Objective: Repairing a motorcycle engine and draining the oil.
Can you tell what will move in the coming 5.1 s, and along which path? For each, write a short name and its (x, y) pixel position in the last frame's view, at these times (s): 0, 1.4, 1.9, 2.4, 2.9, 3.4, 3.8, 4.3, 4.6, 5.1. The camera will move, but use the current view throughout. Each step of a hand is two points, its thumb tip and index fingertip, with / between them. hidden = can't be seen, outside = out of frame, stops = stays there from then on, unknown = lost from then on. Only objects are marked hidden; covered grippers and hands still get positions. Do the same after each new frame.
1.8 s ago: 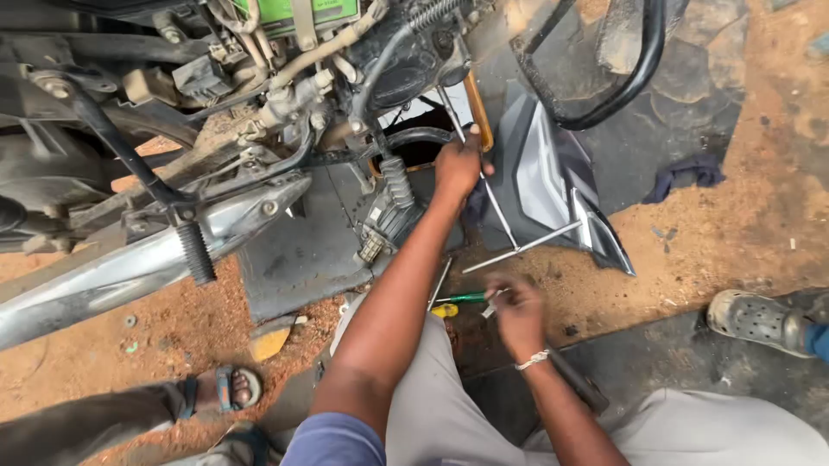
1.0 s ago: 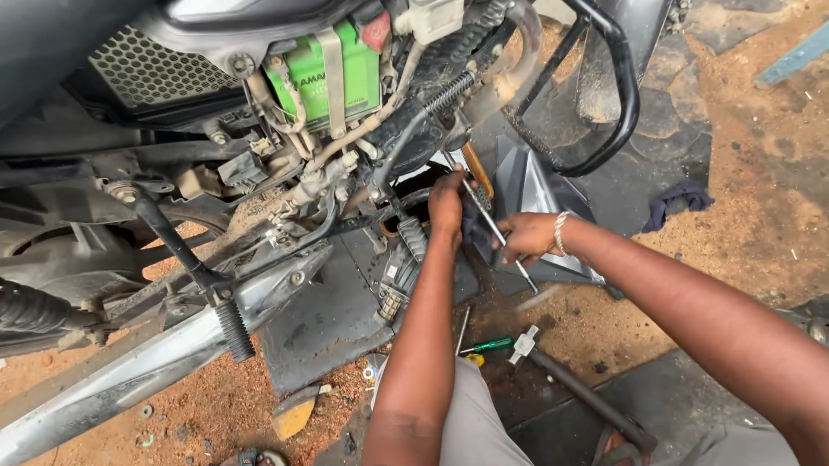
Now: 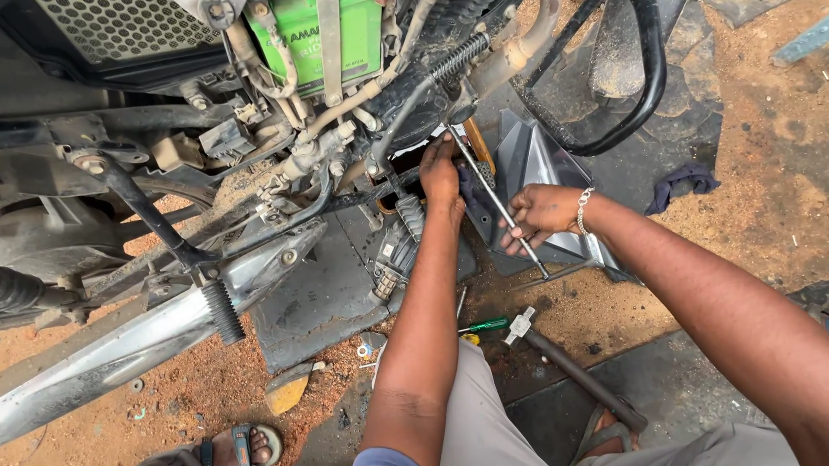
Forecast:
T-handle socket wrench: (503, 214) hidden (531, 308) (522, 304) (524, 300) (524, 300) (524, 300) (524, 300) hidden hidden
dark purple rag: (477, 197) (470, 187) (470, 186) (468, 170) (472, 173) (472, 165) hidden hidden hidden hidden
left hand: (448, 136)/(454, 134) (437, 133)/(449, 126) (434, 120)/(442, 121) (431, 119)/(451, 119) (439, 118)/(449, 120) (439, 119)/(456, 115) (436, 125)/(452, 134) (412, 181)/(407, 181) (421, 184)/(413, 188) (432, 183)/(424, 185)
right hand: (512, 230)/(505, 229) (562, 294)/(561, 286) (555, 330)/(556, 326) (540, 317)/(543, 312) (502, 161)/(498, 174) (467, 71)/(468, 88) (457, 75)/(460, 78) (454, 88)/(461, 84) (461, 96)/(467, 89) (461, 87)/(467, 85)

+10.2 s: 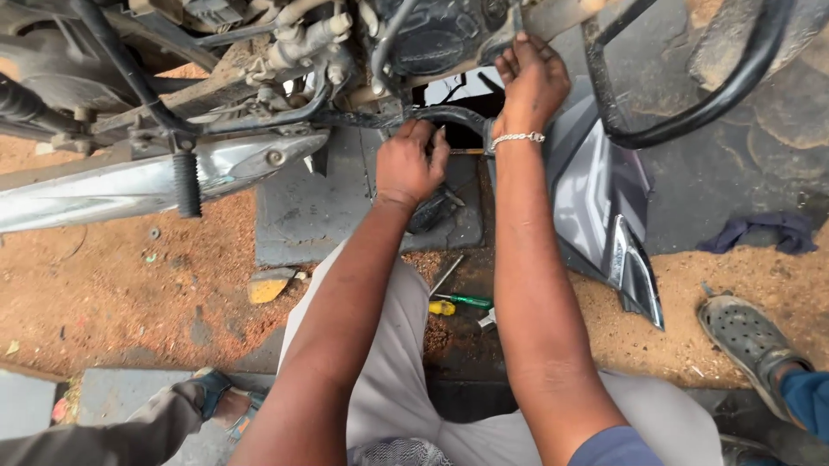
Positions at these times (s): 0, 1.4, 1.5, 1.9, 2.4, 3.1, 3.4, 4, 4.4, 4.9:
hammer with dark handle: (488, 320) (488, 320) (488, 320) (514, 311) (497, 349) (423, 89) (432, 103) (421, 124) (475, 205) (594, 416)
left hand: (440, 135)/(433, 136) (453, 126)/(448, 122) (452, 122)/(447, 118) (468, 109)/(452, 100) (473, 45)/(492, 55) (455, 40)/(480, 50) (459, 37)/(486, 53) (467, 40)/(485, 52) (472, 42)/(491, 57) (463, 61)/(489, 63)
right hand: (521, 42)/(522, 37) (479, 270)/(480, 264) (484, 278)/(486, 271) (513, 309)/(524, 307) (490, 297)/(500, 289) (480, 36)/(524, 16) (478, 55)/(517, 25) (482, 69)/(511, 41) (507, 132)/(538, 109) (575, 360)/(580, 349)

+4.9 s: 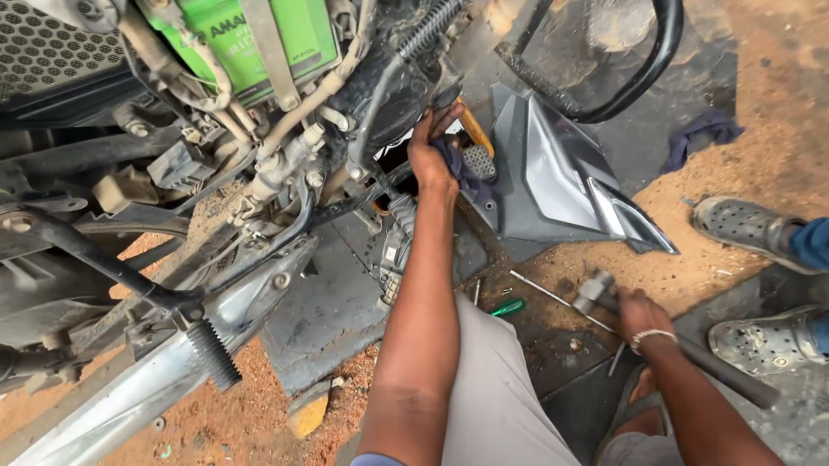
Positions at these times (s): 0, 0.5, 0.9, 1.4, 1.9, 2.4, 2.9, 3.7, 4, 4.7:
hammer with dark handle: (674, 339) (653, 330) stops
dark purple rag: (462, 168) (468, 173) (462, 166) (477, 158) (465, 147) (464, 144) (459, 141) (452, 136) (461, 136) hidden
left hand: (427, 114)/(447, 106) (433, 104)/(452, 103) (428, 104)/(449, 98) (426, 113)/(448, 103) (440, 102)/(451, 94) (434, 100)/(449, 83) (429, 101)/(448, 85) (434, 100)/(450, 85) (433, 95)/(446, 87) (409, 167)/(397, 171)
right hand: (623, 305)/(620, 293) (468, 119)/(488, 122) (437, 89)/(463, 86) (435, 91)/(469, 80) (439, 81)/(466, 69) (438, 82)/(465, 68) (437, 82)/(463, 68) (441, 78)/(468, 66) (442, 76)/(473, 68) (429, 97)/(462, 48)

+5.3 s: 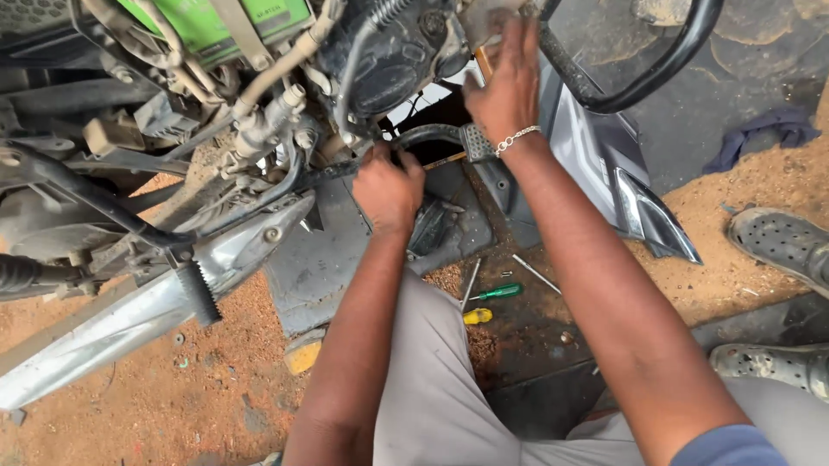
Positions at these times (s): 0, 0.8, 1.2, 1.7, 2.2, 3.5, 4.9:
yellow-handled screwdriver: (475, 317) (449, 327) (517, 331) (552, 273) (562, 216) (572, 261) (568, 209)
thin steel rod tool: (470, 285) (470, 285) (500, 293) (520, 302) (520, 302) (520, 302) hidden
right hand: (466, 77)/(489, 32) (455, 352)/(453, 323) (544, 344)/(513, 307) (598, 266)/(589, 242) (592, 204)/(578, 188) (560, 271)/(564, 254) (573, 234)/(567, 206)

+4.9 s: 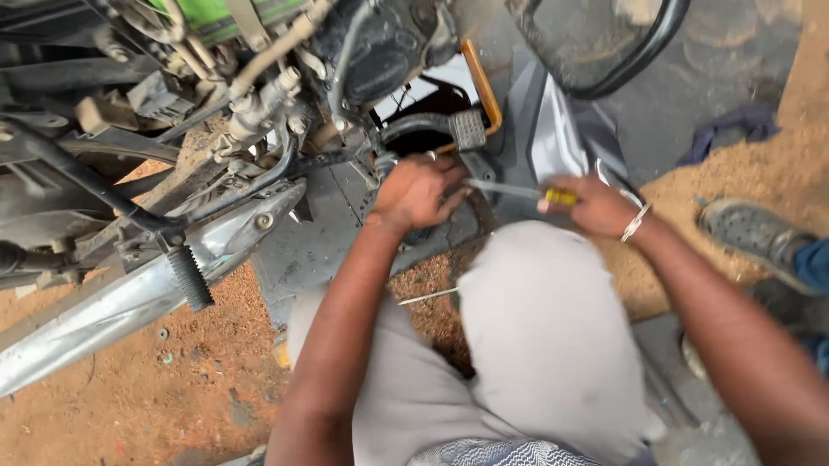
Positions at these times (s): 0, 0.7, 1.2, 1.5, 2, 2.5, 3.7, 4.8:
yellow-handled screwdriver: (544, 194) (610, 227) (610, 227) (610, 227) hidden hidden hidden hidden
dark purple rag: hidden (438, 117) (439, 111) (437, 114) (447, 128) (448, 120) (452, 126) (455, 121)
left hand: (459, 188)/(466, 169) (419, 62)/(437, 67) (422, 53)/(422, 57) (426, 61)/(431, 60) (419, 81)/(417, 79) (421, 83)/(417, 80) (422, 80)/(418, 77) (430, 73)/(431, 68)
right hand: (548, 218)/(543, 191) (433, 33)/(451, 41) (435, 30)/(445, 52) (435, 31)/(452, 48) (459, 29)/(460, 40) (457, 17)/(461, 33) (448, 32)/(460, 32) (455, 27)/(447, 58)

